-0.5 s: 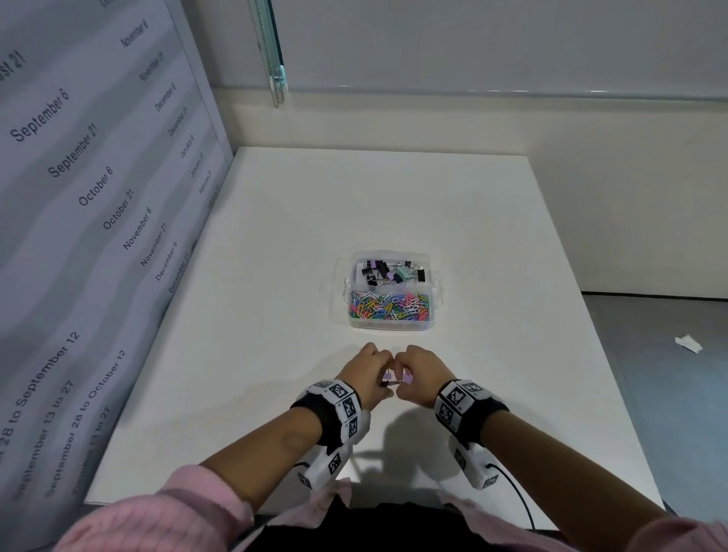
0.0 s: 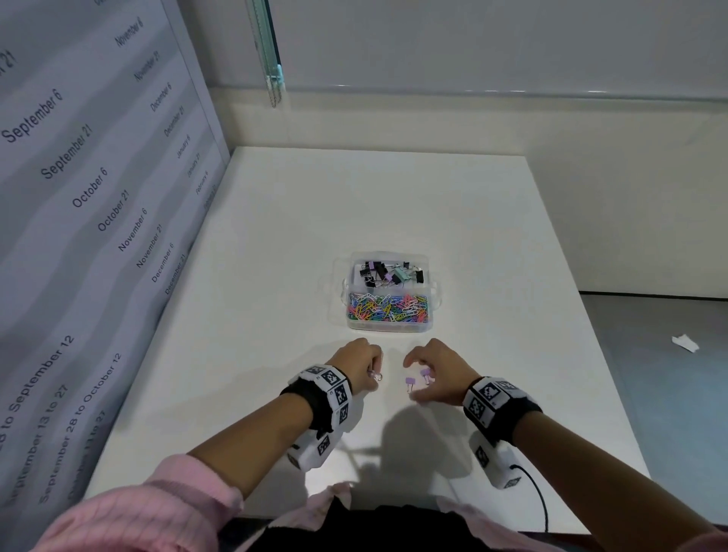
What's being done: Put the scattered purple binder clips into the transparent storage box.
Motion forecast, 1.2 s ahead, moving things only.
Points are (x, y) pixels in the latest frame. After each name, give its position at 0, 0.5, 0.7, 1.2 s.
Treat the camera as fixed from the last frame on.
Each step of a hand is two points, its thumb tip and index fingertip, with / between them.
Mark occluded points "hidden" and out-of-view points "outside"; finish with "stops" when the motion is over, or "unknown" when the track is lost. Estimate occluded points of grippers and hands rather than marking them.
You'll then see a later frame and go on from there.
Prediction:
purple binder clip: (377, 374) (376, 260) hidden hidden
small bunch of purple binder clips: (420, 378) (426, 390) (427, 391) (427, 295)
left hand: (371, 379)/(377, 374) (382, 267)/(383, 262) (374, 266)/(375, 250) (349, 307)/(345, 281)
right hand: (411, 395)/(406, 370) (424, 408)/(424, 399) (427, 404)/(428, 397) (416, 314)/(414, 309)

